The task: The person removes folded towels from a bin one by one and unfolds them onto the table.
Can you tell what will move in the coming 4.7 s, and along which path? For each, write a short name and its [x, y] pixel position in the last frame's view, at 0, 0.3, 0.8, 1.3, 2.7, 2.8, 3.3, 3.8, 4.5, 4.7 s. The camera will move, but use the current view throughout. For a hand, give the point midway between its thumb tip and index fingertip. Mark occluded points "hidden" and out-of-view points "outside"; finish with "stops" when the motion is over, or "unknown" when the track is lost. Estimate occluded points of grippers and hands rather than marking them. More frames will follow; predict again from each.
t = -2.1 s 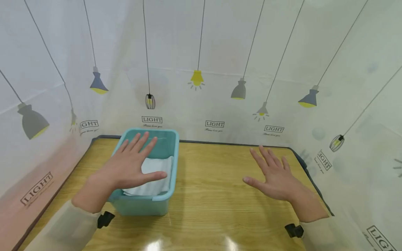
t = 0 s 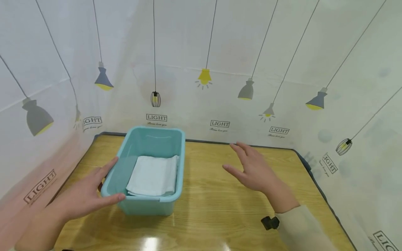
right hand: [227, 153] [209, 142] [180, 123] [159, 117] [144, 124] [144, 126] [143, 130] [144, 138] [146, 160] [146, 162]

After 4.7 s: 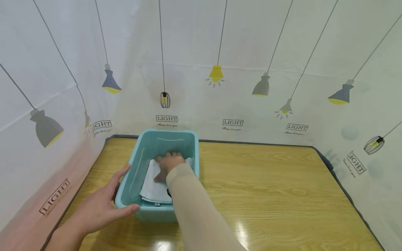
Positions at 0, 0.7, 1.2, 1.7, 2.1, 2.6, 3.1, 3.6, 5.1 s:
white towel: [163, 182] [163, 182] [163, 183] [163, 182] [163, 180] [168, 170] [168, 160] [171, 146] [243, 145]
right hand: [158, 166] [159, 168] [158, 169] [157, 161] [155, 159] [153, 150] [150, 142] [150, 127] [210, 116]

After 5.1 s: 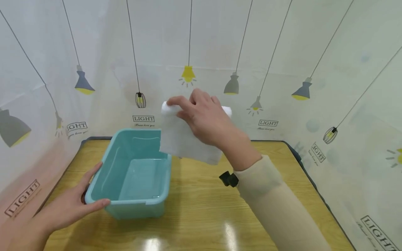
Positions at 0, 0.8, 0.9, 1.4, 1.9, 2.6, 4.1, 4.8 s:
white towel: [193, 132] [221, 161] [223, 164] [232, 175] [236, 186] [235, 210] [223, 195] [224, 195]
left hand: [110, 177] [109, 176] [110, 176] [126, 169] [178, 176] [214, 197] [212, 194] [206, 199]
right hand: [175, 111] [204, 141] [207, 144] [215, 153] [217, 167] [216, 185] [227, 179] [245, 208]

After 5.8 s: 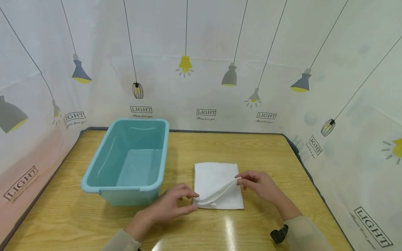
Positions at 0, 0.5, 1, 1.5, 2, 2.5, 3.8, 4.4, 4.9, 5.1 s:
white towel: [218, 185] [218, 186] [218, 185] [218, 185] [217, 183] [216, 177] stops
right hand: [236, 177] [234, 163] [234, 158] [232, 150] [224, 142] [223, 138] [222, 144] [214, 166] [201, 205] [199, 209]

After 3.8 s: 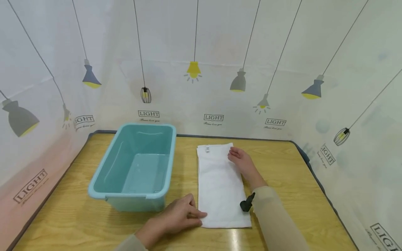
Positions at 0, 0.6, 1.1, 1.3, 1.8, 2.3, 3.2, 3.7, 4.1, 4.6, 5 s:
white towel: [221, 184] [221, 185] [221, 185] [221, 185] [221, 184] [221, 183] [222, 184] [226, 185] [232, 184] [239, 184] [242, 186]
left hand: [206, 214] [203, 208] [200, 207] [199, 207] [199, 207] [200, 209] [208, 211] stops
right hand: [229, 149] [221, 172] [207, 213] [206, 217] [207, 215] [211, 206] [229, 188] [255, 179] [269, 180] [287, 189] [292, 200]

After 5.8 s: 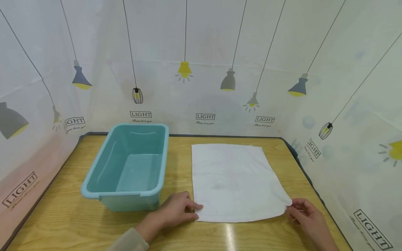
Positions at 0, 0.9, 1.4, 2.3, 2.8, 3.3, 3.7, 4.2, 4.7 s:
right hand: [285, 199] [281, 200] [275, 198] [252, 156] [252, 157] [224, 156] [203, 154] [200, 156] [200, 156]

